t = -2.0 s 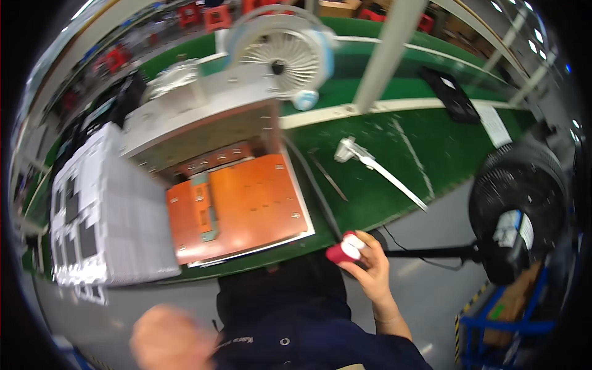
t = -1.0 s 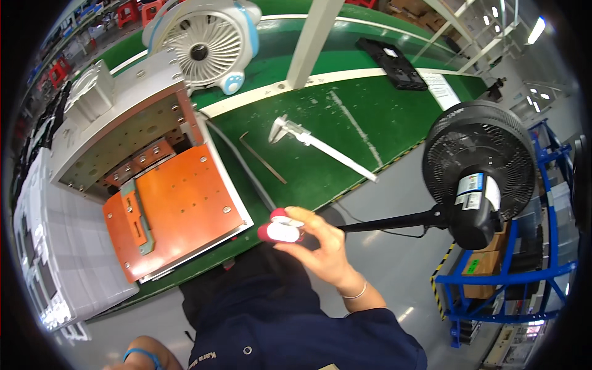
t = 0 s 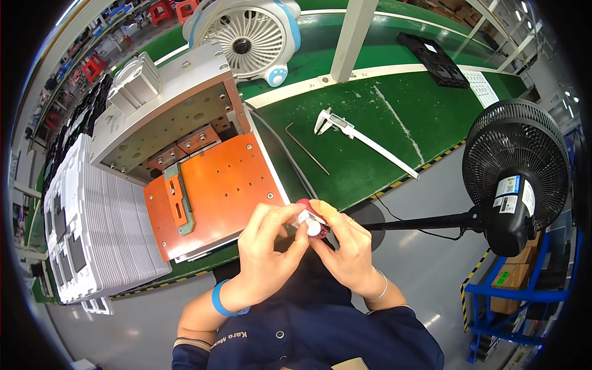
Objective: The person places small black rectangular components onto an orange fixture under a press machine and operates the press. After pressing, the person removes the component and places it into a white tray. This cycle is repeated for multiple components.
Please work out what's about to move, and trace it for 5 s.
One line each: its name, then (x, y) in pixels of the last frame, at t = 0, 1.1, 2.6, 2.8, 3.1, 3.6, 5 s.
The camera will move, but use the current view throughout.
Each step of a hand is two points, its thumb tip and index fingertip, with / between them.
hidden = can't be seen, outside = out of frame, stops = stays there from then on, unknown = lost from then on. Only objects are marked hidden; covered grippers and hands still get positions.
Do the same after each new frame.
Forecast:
black L-shaped flat component: hidden (62, 224) (62, 224) (62, 224) (62, 224) (55, 202) (222, 210)
left hand: (305, 226)/(300, 209) (311, 243)/(301, 194) (251, 267)/(257, 254) (245, 279)/(248, 266) (242, 282)/(244, 272) (230, 288)/(227, 286) (230, 256)/(215, 219)

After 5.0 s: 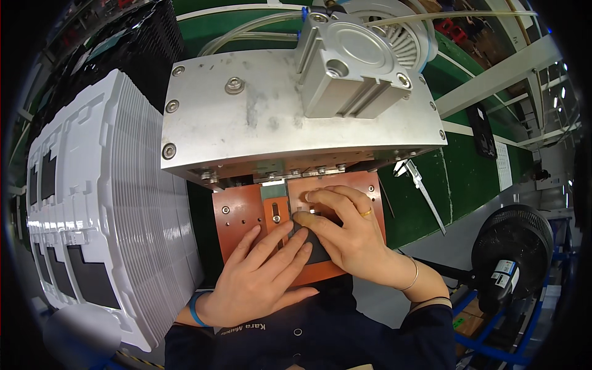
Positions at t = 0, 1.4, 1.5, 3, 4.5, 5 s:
black L-shaped flat component: (316, 244) (318, 225) (319, 224) (336, 229) (79, 155) (79, 155)
black L-shaped flat component: (48, 176) (48, 176) (48, 176) (48, 176) hidden (321, 238)
black L-shaped flat component: (59, 274) (59, 274) (59, 274) (59, 274) (58, 253) (82, 206)
left hand: (311, 290)/(302, 250) (313, 285)/(303, 233) (313, 285)/(303, 233) (315, 306)/(326, 297) (44, 224)/(45, 229) (85, 193)/(61, 192)
right hand: (317, 229)/(304, 210) (327, 240)/(328, 217) (327, 240)/(328, 217) (344, 244)/(355, 217) unknown

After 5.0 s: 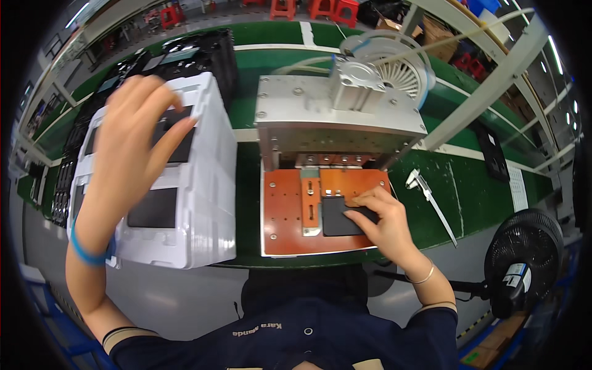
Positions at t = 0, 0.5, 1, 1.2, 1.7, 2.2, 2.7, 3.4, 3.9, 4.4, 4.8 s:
black L-shaped flat component: (344, 216) (335, 218) (335, 219) (344, 216) (342, 188) (339, 193) (342, 201) (349, 209) (100, 127) (139, 122) (120, 130)
black L-shaped flat component: (174, 141) (169, 142) (169, 142) (169, 142) (169, 142) (169, 142) (169, 142) (169, 142) (168, 138) (197, 131) (347, 208)
left hand: (191, 126)/(171, 119) (330, 270)/(332, 232) (330, 271)/(330, 235) (329, 273)/(331, 233) (336, 251)/(329, 202) (335, 257)/(329, 211) (330, 258)/(329, 215) (334, 238)/(328, 197) (86, 135)/(78, 113) (137, 143)/(134, 121) (212, 288)/(215, 266)
right hand: (352, 215)/(354, 203) (343, 216)/(334, 197) (340, 213)/(331, 195) (353, 221)/(355, 197) (348, 214)/(351, 195) (347, 218)/(351, 199) (347, 222)/(351, 203) (361, 227)/(370, 210) (195, 167)/(187, 133) (214, 163)/(204, 134) (363, 230)/(362, 208)

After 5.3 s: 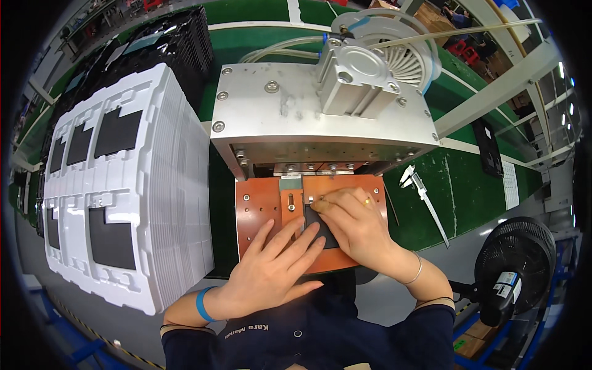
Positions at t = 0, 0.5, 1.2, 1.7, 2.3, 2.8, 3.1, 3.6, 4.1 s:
black L-shaped flat component: (321, 228) (320, 230) (325, 200) (325, 207) (329, 214) (344, 215) (357, 211) (258, 272) (228, 353)
left hand: (316, 285)/(318, 243) (317, 284)/(316, 244) (322, 270)/(316, 217) (319, 276)/(318, 225) (318, 276)/(317, 227) (316, 260)/(313, 216) (314, 238)/(316, 208) (251, 283)/(230, 268) (219, 369)/(198, 360)
right hand: (328, 219)/(318, 203) (329, 219)/(314, 201) (333, 224)/(336, 202) (332, 231)/(338, 210) (332, 233)/(337, 218) (352, 229)/(363, 213) (363, 226)/(382, 206) (335, 271)/(334, 259) (353, 192)/(359, 170)

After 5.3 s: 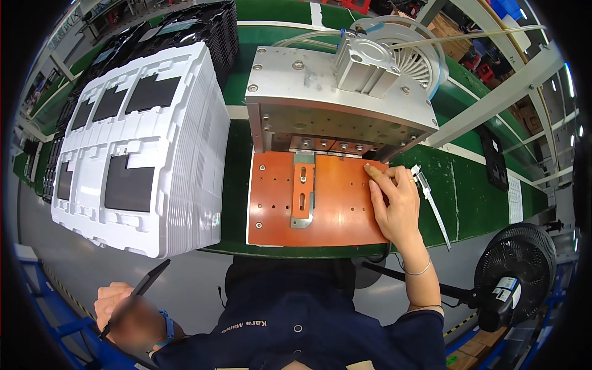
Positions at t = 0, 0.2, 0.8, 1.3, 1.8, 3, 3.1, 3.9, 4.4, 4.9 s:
black L-shaped flat component: (137, 294) (132, 301) (90, 175) (86, 185) stops
black L-shaped flat component: (128, 184) (128, 184) (128, 184) (119, 182) (357, 198) (326, 218) (326, 218) (333, 178) (332, 185) (334, 199)
black L-shaped flat component: (65, 181) (65, 181) (65, 181) (77, 182) (71, 153) (114, 133) stops
left hand: (119, 303)/(108, 301) (116, 307)/(104, 305) (76, 174)/(69, 159) (72, 162)/(72, 161) (74, 112)/(71, 129) (319, 279)/(325, 237) (319, 279)/(324, 237) (319, 248)/(321, 196) (320, 255)/(321, 208) (321, 260)/(323, 213)
right hand: (372, 184)/(374, 165) (373, 174)/(375, 156) (169, 203)/(163, 164) (139, 195)/(149, 159) (365, 208)/(371, 180) (336, 210)/(326, 192) (334, 211)/(324, 196) (340, 204)/(344, 184) (340, 212)/(347, 193) (339, 216)/(348, 199)

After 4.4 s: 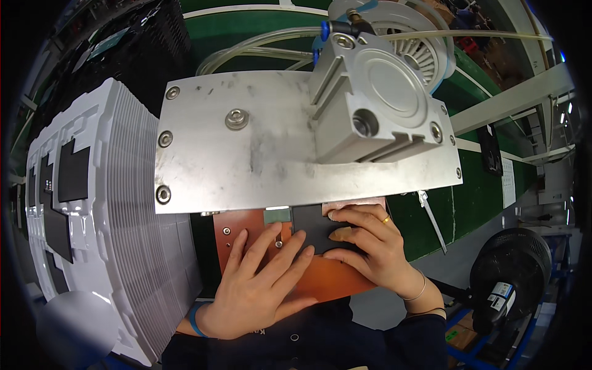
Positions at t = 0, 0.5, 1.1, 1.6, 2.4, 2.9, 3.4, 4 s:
black L-shaped flat component: (317, 228) (320, 242) (329, 250) (321, 244) (325, 267) (299, 300) (35, 263) (45, 275)
black L-shaped flat component: (57, 231) (57, 231) (57, 231) (57, 231) (57, 231) (57, 231) (56, 234) (88, 281)
left hand: (310, 302)/(306, 254) (312, 306)/(309, 258) (309, 306)/(310, 261) (309, 302)/(310, 259) (310, 277)/(309, 250) (278, 316)/(269, 298) unknown
right hand: (329, 256)/(336, 236) (328, 258)/(338, 241) (328, 259)/(337, 240) (329, 260)/(337, 242) (335, 278)/(335, 241) (318, 328)/(331, 281) (82, 247)/(61, 210) (172, 299)/(119, 287)

